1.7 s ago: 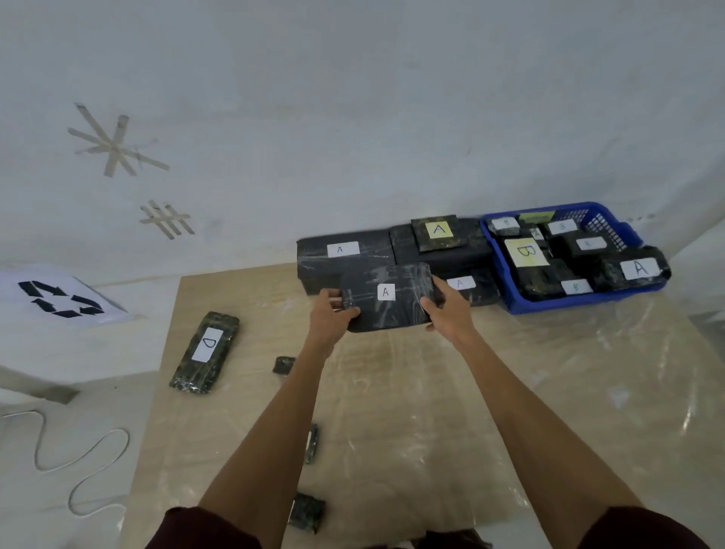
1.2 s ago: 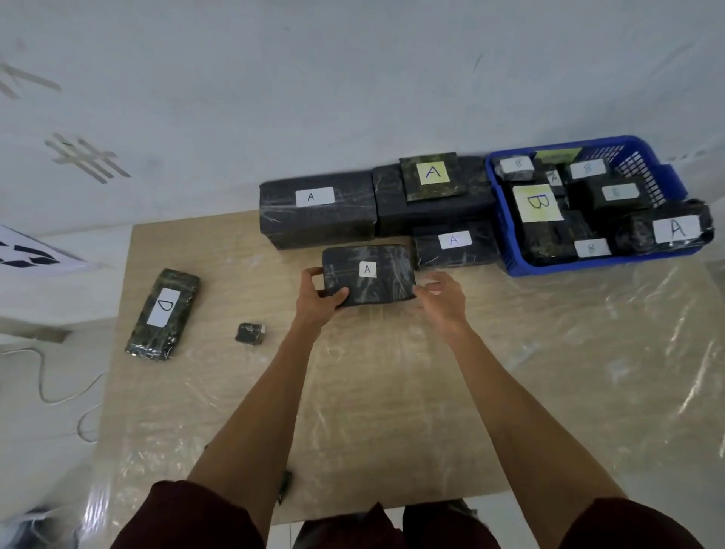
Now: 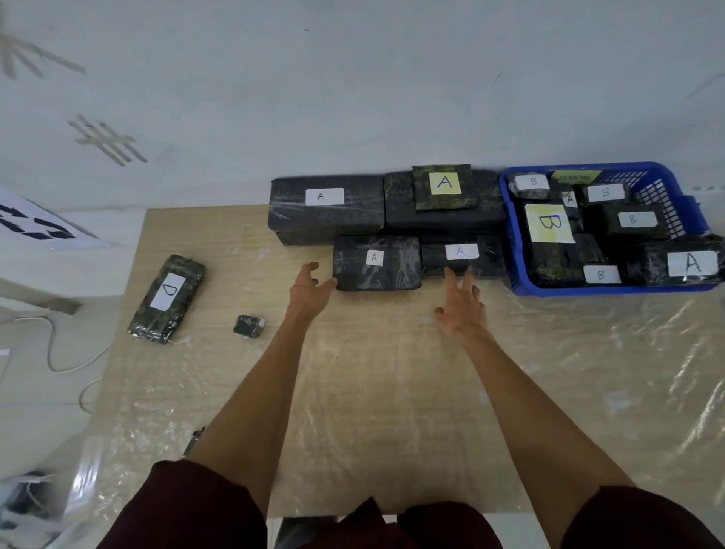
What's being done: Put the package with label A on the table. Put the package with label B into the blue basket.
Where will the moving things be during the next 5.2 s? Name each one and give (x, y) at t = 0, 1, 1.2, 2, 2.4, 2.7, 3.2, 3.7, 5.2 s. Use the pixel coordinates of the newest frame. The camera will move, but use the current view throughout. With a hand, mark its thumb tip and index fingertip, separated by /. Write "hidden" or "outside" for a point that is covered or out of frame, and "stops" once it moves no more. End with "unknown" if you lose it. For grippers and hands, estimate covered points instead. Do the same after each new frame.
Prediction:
tiny black package with white B label: (249, 326) (254, 323) (259, 322) (266, 322) (297, 286) (331, 262) (371, 251) (410, 255) (377, 260)
left hand: (337, 279)/(319, 267) (256, 340)/(259, 313) (261, 338)/(262, 312) (272, 341)/(268, 314) (295, 306)/(296, 281) (331, 285)/(327, 252) (380, 267)/(374, 230) (401, 259)/(392, 249) (368, 250)/(373, 226)
right hand: (440, 313)/(448, 271) (349, 278)/(391, 275) (348, 277)/(390, 272) (283, 321)/(282, 309) (314, 305)/(317, 284) (343, 287)/(346, 257) (393, 264)/(381, 239) (418, 255)/(413, 239) (384, 244)/(379, 242)

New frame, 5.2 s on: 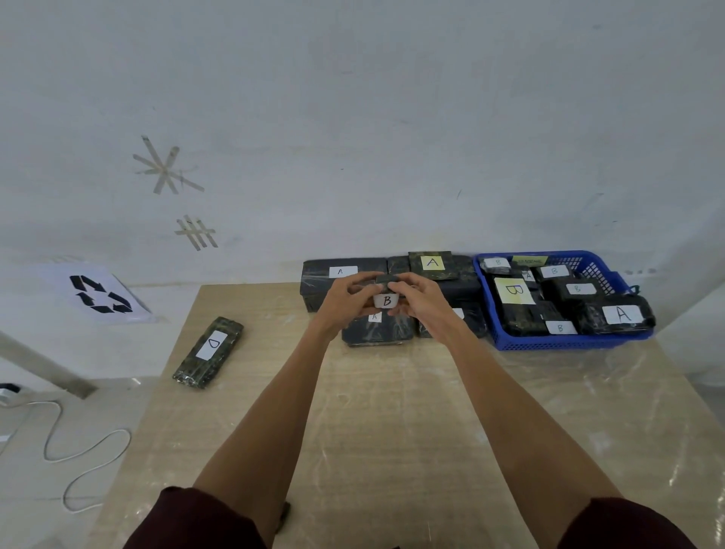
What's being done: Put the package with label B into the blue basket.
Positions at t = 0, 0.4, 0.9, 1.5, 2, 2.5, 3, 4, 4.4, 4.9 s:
tiny black package with white B label: (385, 297) (386, 294) (389, 292) (384, 287) (381, 284) stops
right hand: (389, 285)/(386, 285) (387, 289)/(385, 282) (396, 281)/(388, 280) (389, 287)/(383, 277) (384, 281)/(381, 271) (391, 279)/(384, 274) (386, 276)/(382, 271) (383, 298)/(387, 274) (388, 302)/(387, 275) (382, 296)/(387, 273)

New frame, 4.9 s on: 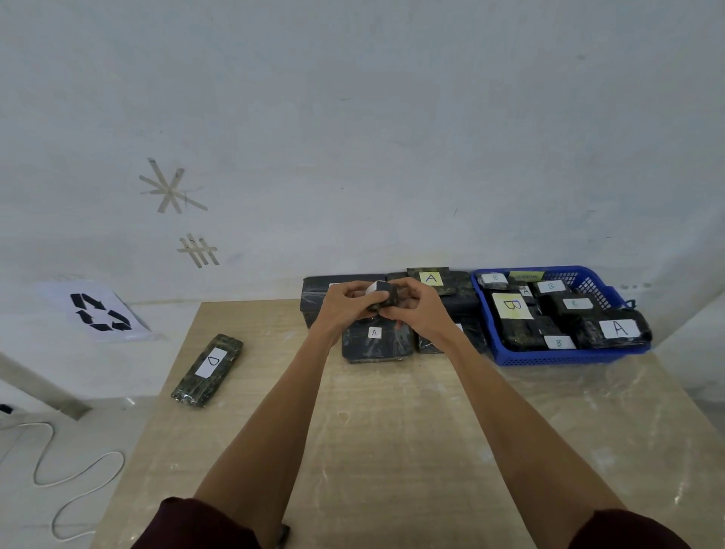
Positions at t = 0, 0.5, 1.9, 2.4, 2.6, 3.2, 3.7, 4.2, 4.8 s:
tiny black package with white B label: (382, 294) (379, 297) (381, 291) (412, 306) (450, 302) (553, 289) (536, 307) (538, 304) (547, 316)
left hand: (387, 293)/(380, 289) (377, 296)/(375, 286) (379, 298)/(377, 283) (406, 304)/(407, 289) (445, 305)/(445, 293) (485, 308)/(475, 302) (486, 310)/(485, 305) stops
right hand: (382, 311)/(387, 289) (390, 291)/(381, 282) (392, 293)/(388, 286) (420, 303)/(418, 297) (454, 304)/(454, 296) (551, 289)/(550, 286) (533, 306)/(535, 304) (534, 308)/(536, 301) (549, 325)/(533, 313)

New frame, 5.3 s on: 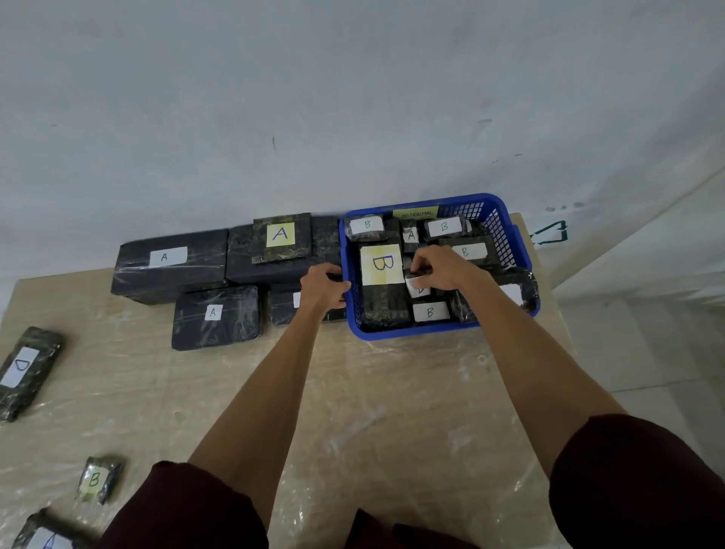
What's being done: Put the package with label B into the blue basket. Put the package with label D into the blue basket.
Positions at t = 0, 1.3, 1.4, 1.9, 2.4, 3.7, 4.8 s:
dark green wrapped package with D label: (25, 371) (25, 371) (25, 371) (25, 371) (25, 371) (79, 335) (264, 271)
left hand: (347, 287)/(343, 276) (347, 288)/(343, 278) (346, 290)/(343, 279) (306, 297)/(306, 289) (69, 345)/(86, 337) (70, 359)/(76, 353) (235, 294)/(219, 266)
right hand: (414, 285)/(414, 273) (418, 283)/(416, 275) (419, 279)/(417, 274) (357, 264)/(362, 266) (159, 317)/(164, 319) (88, 353)/(109, 358) (272, 282)/(286, 244)

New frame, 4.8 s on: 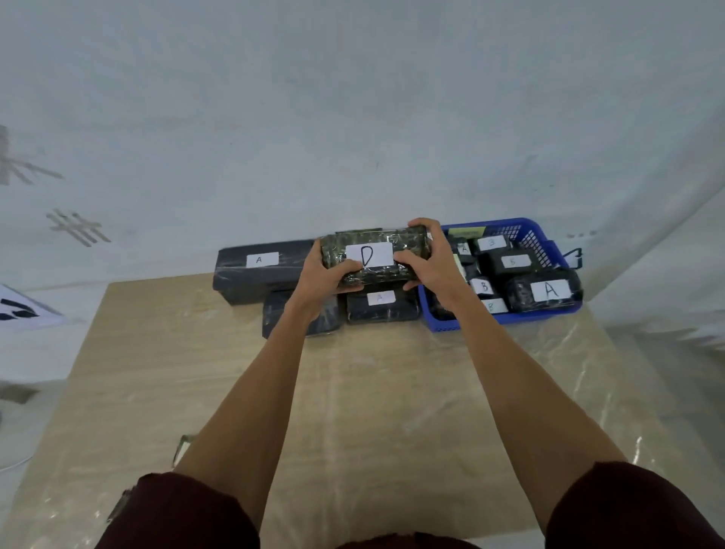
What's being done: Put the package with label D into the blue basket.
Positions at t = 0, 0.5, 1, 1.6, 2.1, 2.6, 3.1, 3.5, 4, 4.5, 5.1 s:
dark green wrapped package with D label: (375, 256) (377, 245) (362, 246) (355, 241) (358, 239) (347, 245) (342, 251) (344, 249) (341, 248) (342, 243) (340, 239)
left hand: (362, 267)/(345, 248) (369, 253)/(342, 232) (348, 254)/(334, 227) (332, 230)/(330, 235) (340, 230)/(332, 232) (341, 255)/(321, 213) (327, 244)/(307, 235) (330, 243)/(310, 238) (322, 249)/(303, 226) (321, 228)/(313, 228) (324, 241)/(315, 236)
right hand: (395, 256)/(406, 229) (397, 245)/(411, 215) (382, 223)/(388, 230) (373, 226)/(380, 233) (377, 224)/(382, 230) (376, 243)/(382, 234) (357, 251)/(369, 223) (360, 247)/(372, 223) (355, 248)/(374, 227) (359, 235)/(371, 237) (351, 234)/(360, 237)

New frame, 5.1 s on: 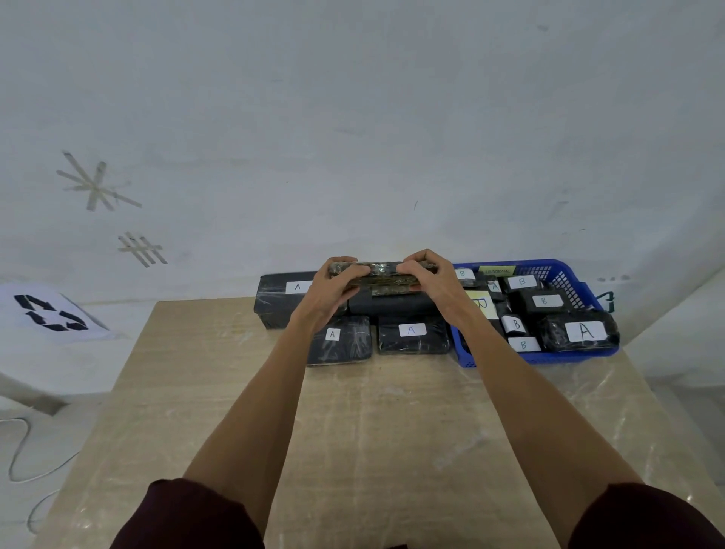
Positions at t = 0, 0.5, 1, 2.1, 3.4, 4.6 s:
dark green wrapped package with D label: (382, 271) (389, 271) (390, 271) (397, 272) (381, 269) (392, 275)
left hand: (369, 271)/(359, 266) (376, 268)/(365, 264) (399, 263)/(384, 263) (387, 257)/(393, 252) (355, 250)/(357, 259) (366, 267)/(383, 276)
right hand: (395, 266)/(402, 269) (403, 265)/(408, 271) (409, 295)/(407, 275) (405, 298)/(406, 267) (401, 257)/(403, 269) (406, 260)/(389, 257)

